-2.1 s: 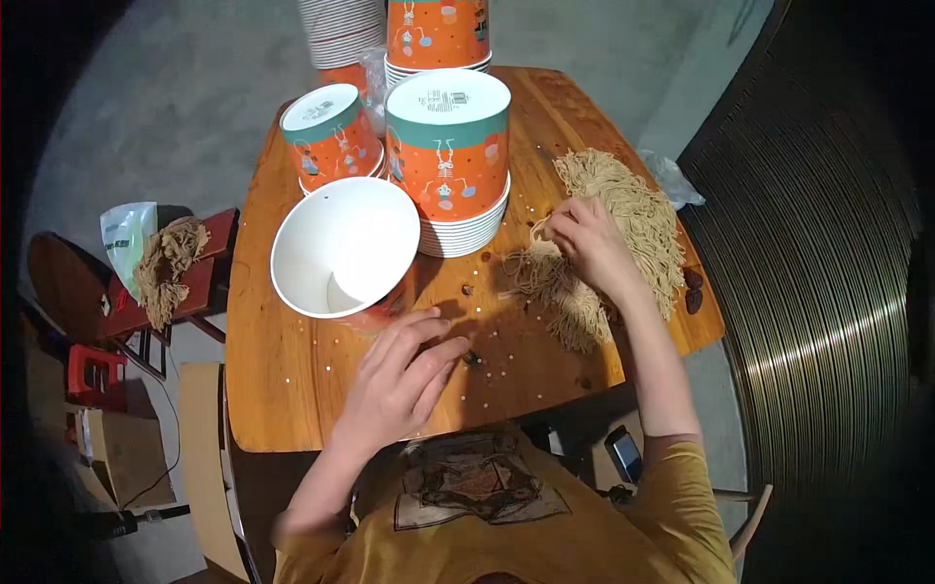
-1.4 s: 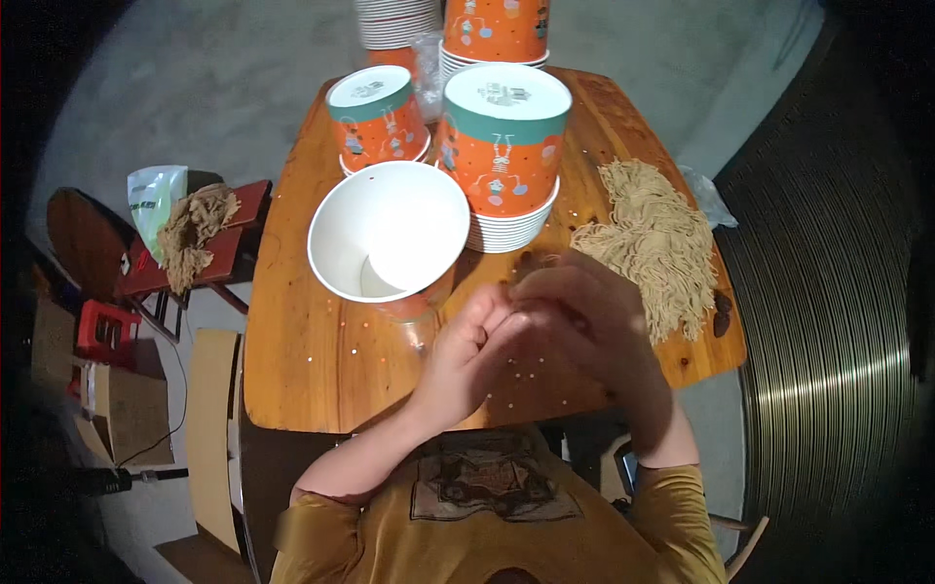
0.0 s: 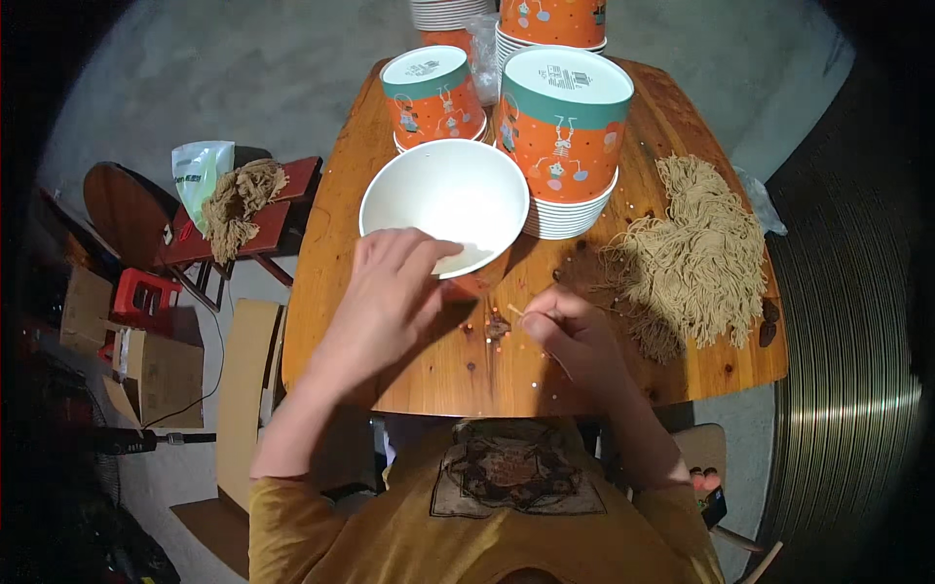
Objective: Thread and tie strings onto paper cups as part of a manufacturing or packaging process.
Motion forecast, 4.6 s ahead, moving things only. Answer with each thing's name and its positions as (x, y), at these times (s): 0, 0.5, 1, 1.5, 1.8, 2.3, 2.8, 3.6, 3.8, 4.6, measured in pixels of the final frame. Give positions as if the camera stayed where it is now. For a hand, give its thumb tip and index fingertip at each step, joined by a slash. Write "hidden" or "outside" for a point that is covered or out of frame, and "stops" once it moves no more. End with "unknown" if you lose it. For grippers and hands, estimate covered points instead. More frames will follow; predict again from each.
orange paper cup with white interior: (446, 216) (443, 226) (446, 226) (451, 228) (453, 227) (452, 228) (455, 230) (458, 229) (449, 231) (470, 231)
beige string: (538, 321) (506, 252) (479, 229) (506, 265) (515, 265) (511, 269) (517, 272) (519, 244) (519, 259) (528, 256)
left hand: (438, 288)/(449, 255) (405, 241)/(413, 223) (432, 251)/(447, 237) (453, 261)/(460, 245) (462, 262)/(476, 236) (471, 273)/(493, 233) (479, 270)/(493, 255) (503, 202)/(501, 220) (526, 215)/(523, 226) (536, 252)/(536, 261)
right hand: (525, 324)/(526, 328) (496, 254)/(493, 252) (473, 251)/(467, 230) (499, 263)/(501, 263) (502, 267)/(514, 267) (493, 272)/(508, 276) (494, 276)/(515, 271) (535, 257)/(542, 263) (528, 263)/(538, 267) (531, 240)/(535, 243)

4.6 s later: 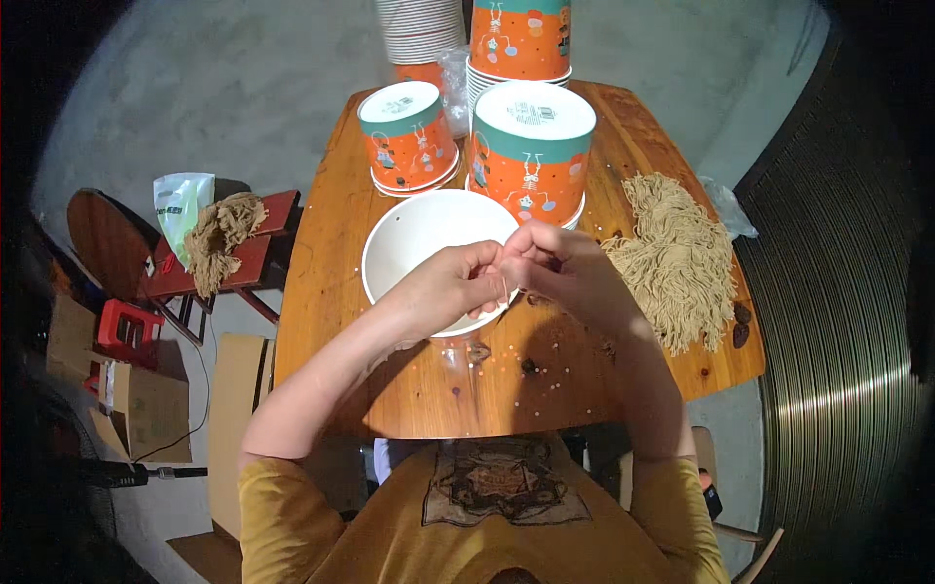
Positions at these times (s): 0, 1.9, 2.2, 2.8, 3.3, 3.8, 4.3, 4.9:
beige string: (504, 283) (526, 281) (506, 302) (517, 281) (529, 283) (520, 280) (518, 280) (511, 280)
left hand: (511, 279)/(512, 287) (516, 279)/(517, 286) (507, 289)/(514, 275) (499, 288)/(506, 261) (493, 287)/(521, 253) (503, 281)/(498, 275) (498, 277)/(490, 278) (496, 284)/(496, 262)
right hand: (506, 268)/(509, 270) (522, 289)/(539, 281) (503, 306)/(516, 300) (515, 287)/(527, 275) (517, 285)/(523, 282) stops

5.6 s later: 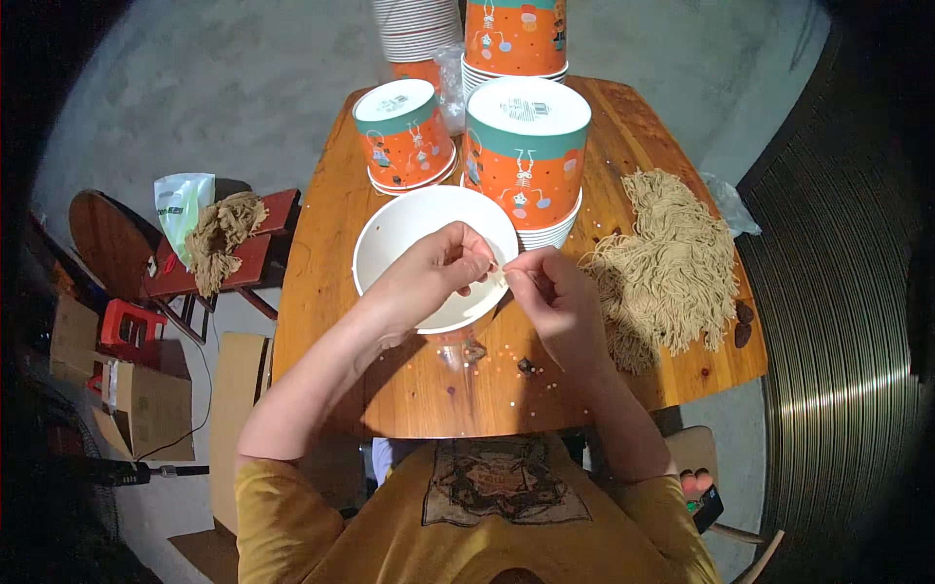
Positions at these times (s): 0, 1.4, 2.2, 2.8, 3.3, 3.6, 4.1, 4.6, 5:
beige string: (501, 273) (515, 286) (510, 279) (516, 275) stops
left hand: (487, 259)/(486, 262) (505, 277)/(510, 276) (501, 268)/(503, 268) (501, 283)/(501, 262) (499, 283)/(500, 261) (484, 280)/(493, 256) (495, 276)/(487, 272) (496, 277)/(494, 255) (504, 274)/(498, 245)
right hand: (513, 276)/(516, 275) (505, 297)/(518, 299) (512, 297)/(507, 287) (515, 284)/(528, 273) (515, 282)/(523, 273) (517, 281)/(524, 275) (513, 282)/(522, 276) (517, 278)/(526, 271) (521, 275)/(524, 258)

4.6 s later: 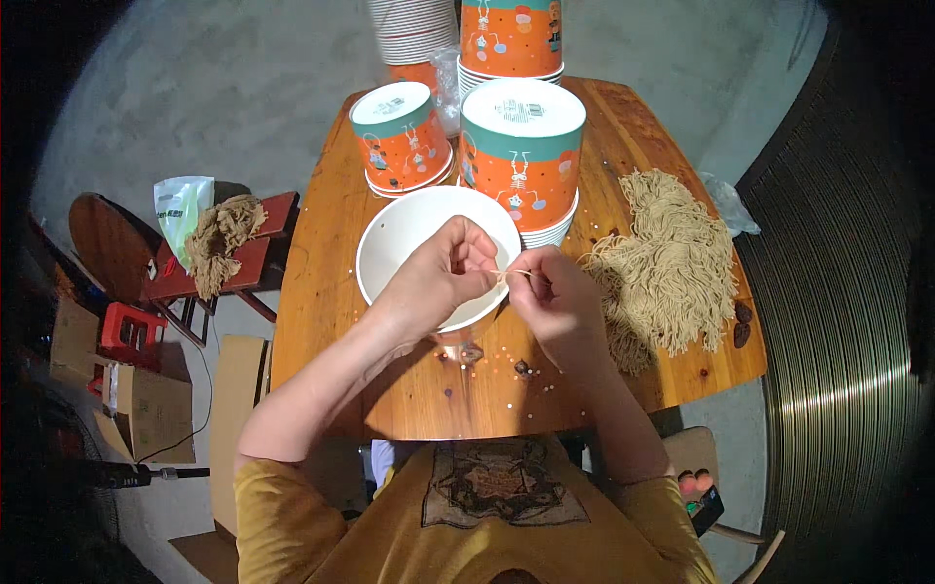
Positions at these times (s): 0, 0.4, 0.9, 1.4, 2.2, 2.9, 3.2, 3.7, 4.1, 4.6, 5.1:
orange paper cup with white interior: (440, 261) (440, 261) (440, 261) (440, 261) (440, 261) (440, 261) (440, 261) (440, 261) (438, 261) (402, 261) (405, 261)
beige string: (511, 273) (513, 272) (512, 283) (512, 274) (511, 277) (518, 282) (518, 286) (512, 288) (518, 268) (455, 257) (462, 254)
left hand: (492, 280)/(490, 258) (500, 276)/(494, 247) (502, 280)/(496, 253) (508, 286)/(503, 258) (489, 275)/(491, 274) (492, 275)/(493, 273) (487, 270)/(485, 271) (492, 265)/(479, 264) (473, 329)/(453, 320) (457, 274)/(442, 277) (448, 297)/(442, 301)
right hand: (513, 280)/(522, 273) (517, 278)/(520, 261) (519, 281)/(518, 282) (521, 279)/(524, 281) (524, 279)/(527, 282) (511, 286)/(519, 279) (524, 297)/(532, 286) (529, 301)/(534, 295) (531, 257)/(522, 249) (462, 246)/(457, 228) (483, 230)/(473, 212)

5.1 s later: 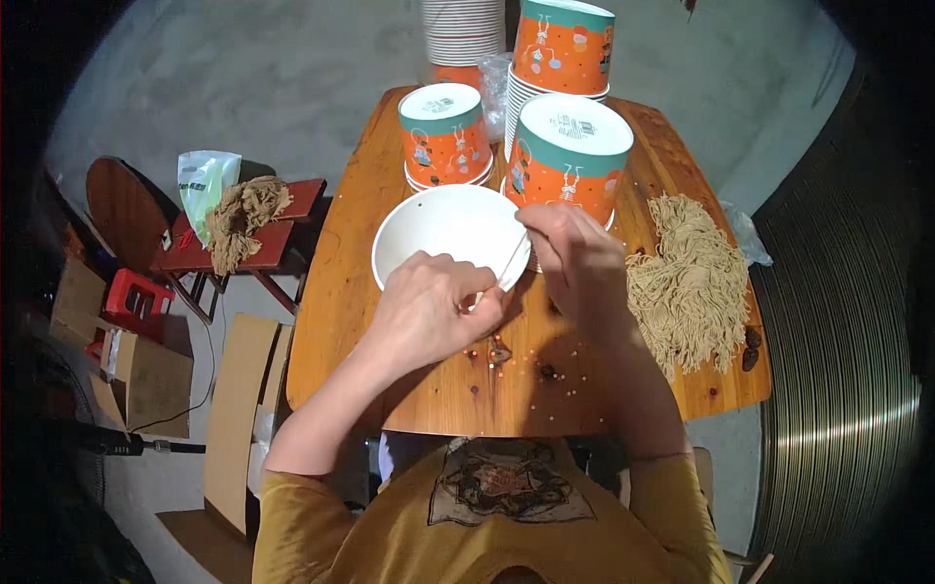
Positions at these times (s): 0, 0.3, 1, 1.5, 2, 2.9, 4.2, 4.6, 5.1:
orange paper cup with white interior: (454, 255) (462, 255) (475, 256) (469, 254) (460, 236) (430, 228) (449, 245) (451, 255) (452, 257)
beige string: (513, 255) (516, 270) (491, 266) (491, 267) (518, 219) (440, 225) (488, 230) (487, 211) (489, 208)
left hand: (491, 295)/(482, 299) (508, 300)/(494, 295) (503, 323)/(498, 310) (499, 325)/(488, 308) (400, 280)/(413, 265) (521, 300)/(518, 259) (446, 280)/(474, 228) (438, 294)/(470, 239) (442, 301)/(475, 243)
right hand: (534, 235)/(528, 217) (517, 252)/(511, 232) (483, 236)/(478, 229) (484, 232)/(481, 225) (568, 204)/(549, 196) (516, 301)/(510, 296) (507, 284)/(518, 276) (499, 271)/(509, 266) (495, 271)/(506, 263)

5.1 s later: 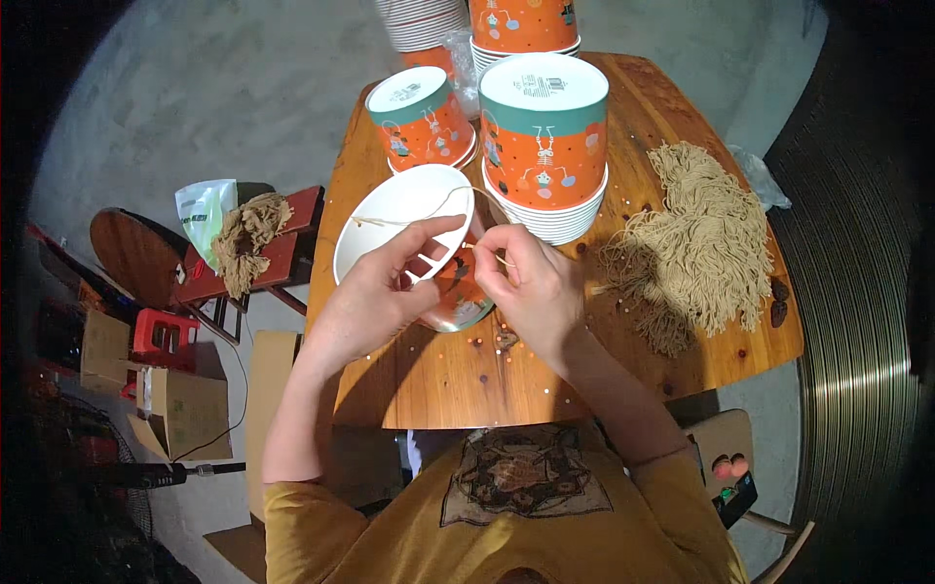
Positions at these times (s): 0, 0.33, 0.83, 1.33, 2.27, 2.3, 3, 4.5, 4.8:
beige string: (462, 188) (464, 188) (469, 215) (482, 219) (489, 221) (488, 221) (513, 243) (511, 256) (522, 256)
left hand: (428, 294)/(456, 228) (430, 295)/(457, 226) (480, 265)/(479, 270) (470, 227)/(469, 234) (506, 250)/(507, 252) (507, 250)/(508, 252) (510, 247)/(514, 248) (489, 260)/(488, 251) (508, 268)/(500, 260)
right hand: (480, 254)/(489, 244) (479, 253)/(487, 245) (499, 274)/(505, 264) (543, 260)/(540, 250) (511, 218)/(508, 212) (511, 218)/(508, 210) (525, 269)/(533, 258) stops

